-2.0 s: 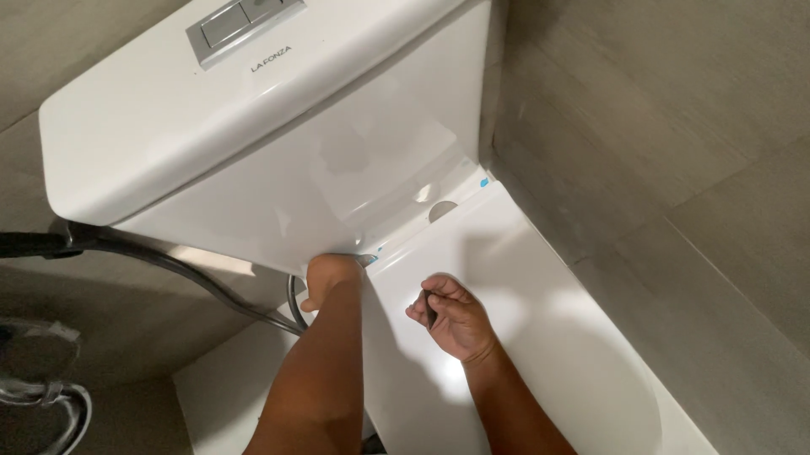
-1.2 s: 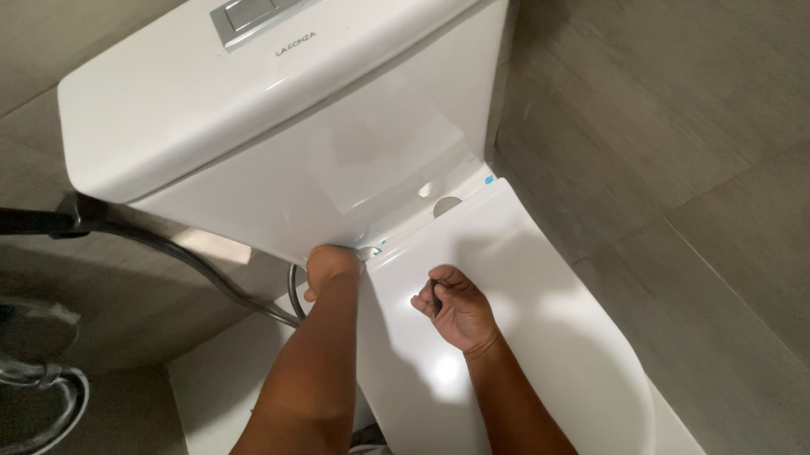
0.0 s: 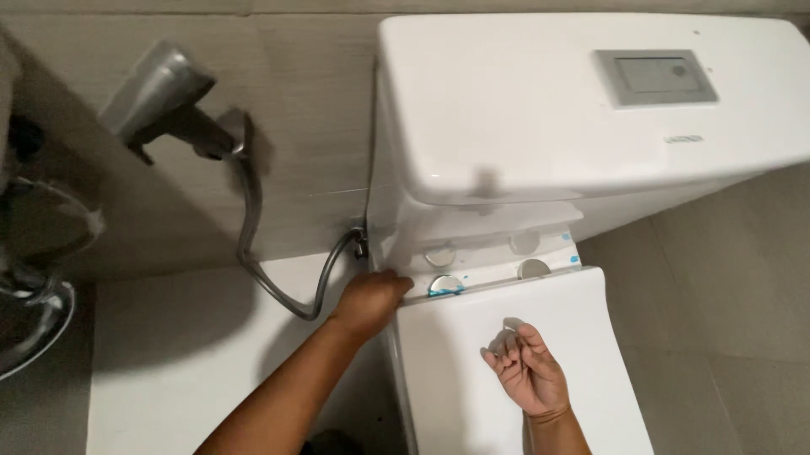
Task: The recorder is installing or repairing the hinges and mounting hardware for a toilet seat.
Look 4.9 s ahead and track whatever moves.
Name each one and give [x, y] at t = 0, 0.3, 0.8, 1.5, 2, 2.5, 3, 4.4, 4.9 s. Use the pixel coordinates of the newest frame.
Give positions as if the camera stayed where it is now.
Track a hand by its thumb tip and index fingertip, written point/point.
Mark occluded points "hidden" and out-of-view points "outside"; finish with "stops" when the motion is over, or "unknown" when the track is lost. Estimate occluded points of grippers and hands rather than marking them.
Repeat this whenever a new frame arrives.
small metal utility blade: [511, 327] [504, 337] [408, 338] [435, 278] [464, 288] [451, 275] [456, 273] [463, 279] hidden
left hand: [395, 298]/[403, 289] [404, 296]/[404, 286] [414, 354]/[408, 328] [385, 316]/[386, 317] [415, 284]/[413, 289] [414, 273]/[416, 275] stops
right hand: [525, 350]/[522, 331] [514, 339]/[511, 329] [428, 335]/[432, 330] [435, 277]/[440, 279] [457, 279]/[456, 283] [461, 280]/[458, 279] [463, 281]/[464, 277] [468, 283]/[469, 283] [465, 284]/[466, 283]

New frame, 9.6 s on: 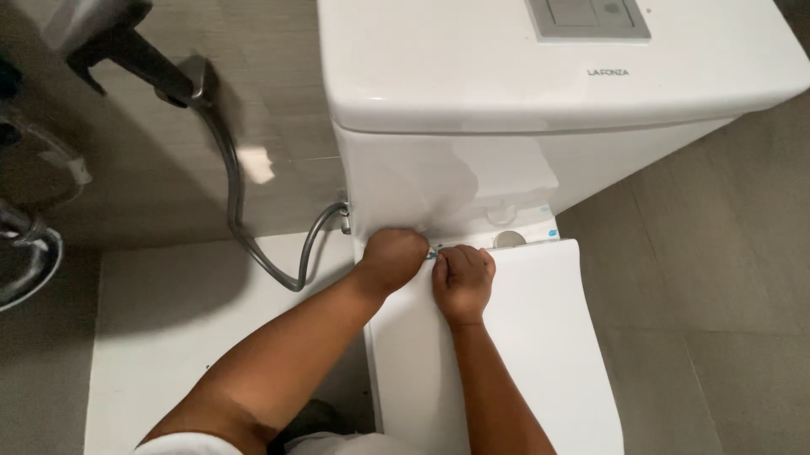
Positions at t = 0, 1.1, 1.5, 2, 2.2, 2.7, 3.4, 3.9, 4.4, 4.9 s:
right hand: [441, 256]/[441, 256] [449, 257]/[450, 255] [450, 257]/[452, 253] [452, 256]/[453, 251] [454, 255]/[455, 252] [454, 256]/[455, 254] [455, 257]/[456, 254] [454, 247]/[438, 239] stops

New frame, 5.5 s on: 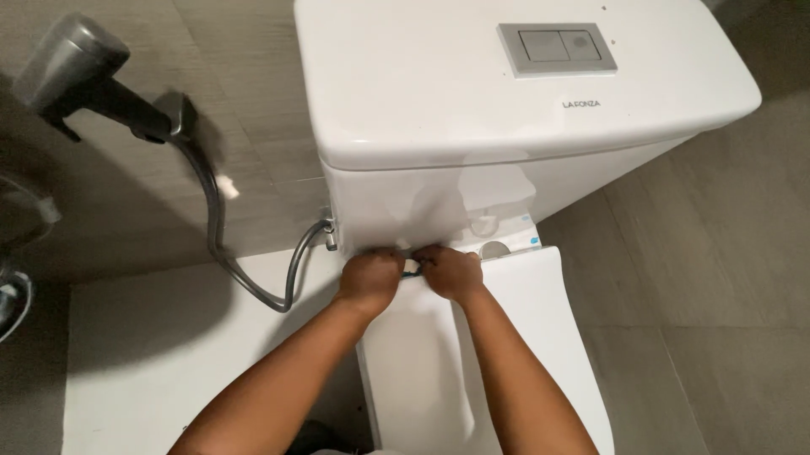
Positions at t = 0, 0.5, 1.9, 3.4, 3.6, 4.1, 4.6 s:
left hand: [389, 267]/[391, 267] [396, 267]/[397, 269] [407, 267]/[399, 272] [388, 268]/[390, 270] [380, 269]/[384, 269] [375, 275]/[380, 272] [384, 268]/[389, 271]
right hand: [425, 262]/[417, 258] [424, 264]/[412, 260] [429, 266]/[416, 260] [423, 269]/[405, 266] [420, 270]/[402, 262] [401, 265]/[415, 273] [421, 263]/[429, 266]

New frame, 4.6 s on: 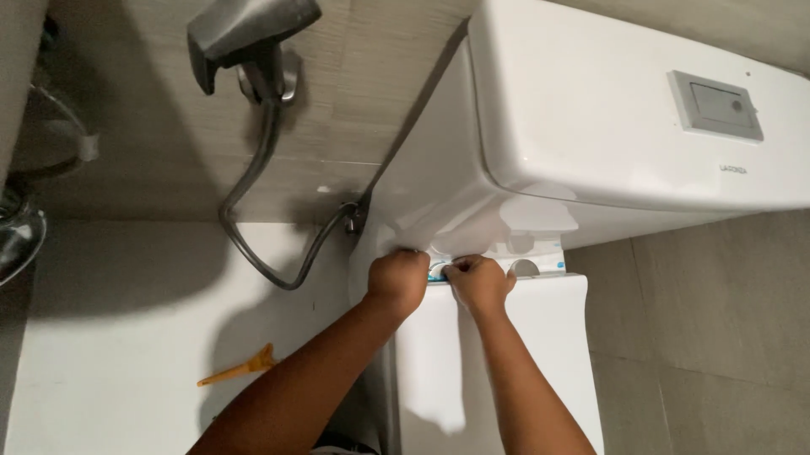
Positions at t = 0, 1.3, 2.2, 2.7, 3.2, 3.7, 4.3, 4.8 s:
left hand: [411, 269]/[414, 272] [479, 281]/[467, 282] [473, 278]/[458, 280] [435, 285]/[454, 280] [435, 287]/[441, 291] [439, 284]/[446, 276] [444, 283]/[442, 290] [442, 281]/[451, 282]
right hand: [448, 272]/[453, 275] [536, 322]/[535, 323] [540, 325]/[535, 324] [533, 325]/[531, 322] [531, 325]/[529, 321] [530, 323]/[528, 319] stops

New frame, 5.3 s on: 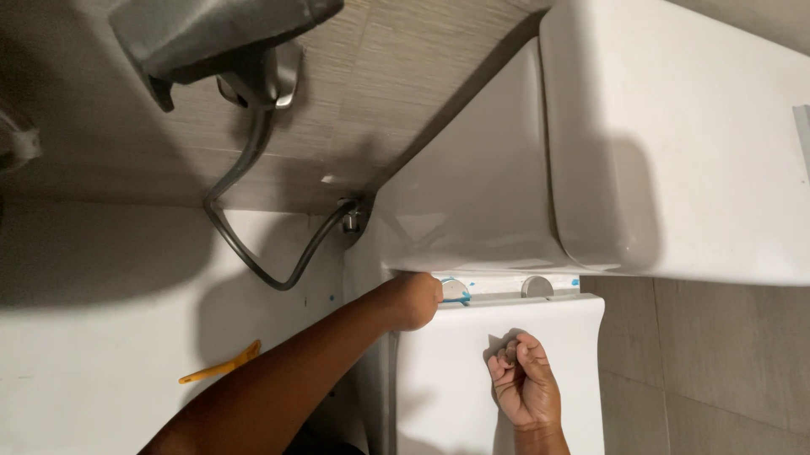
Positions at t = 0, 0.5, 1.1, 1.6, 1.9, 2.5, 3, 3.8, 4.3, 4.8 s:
small metal utility blade: [509, 350] [510, 349] [510, 352] [508, 350] [506, 350] [483, 331] [438, 312] [392, 298] [469, 349] [512, 350]
left hand: [432, 299]/[438, 300] [428, 296]/[430, 297] [429, 298]/[429, 304] [426, 298]/[434, 298] [426, 298]/[428, 303] [434, 330]/[427, 301] [429, 333]/[415, 318] [381, 311]/[369, 321] [456, 352]/[455, 357] [457, 310]/[452, 316]
right hand: [522, 345]/[520, 340] [521, 347]/[519, 339] [521, 348]/[519, 341] [520, 347]/[518, 340] [518, 346]/[515, 340] [501, 322]/[499, 317] [459, 301]/[453, 291] [452, 294]/[477, 295] [481, 348]/[476, 337] [514, 362]/[514, 358]

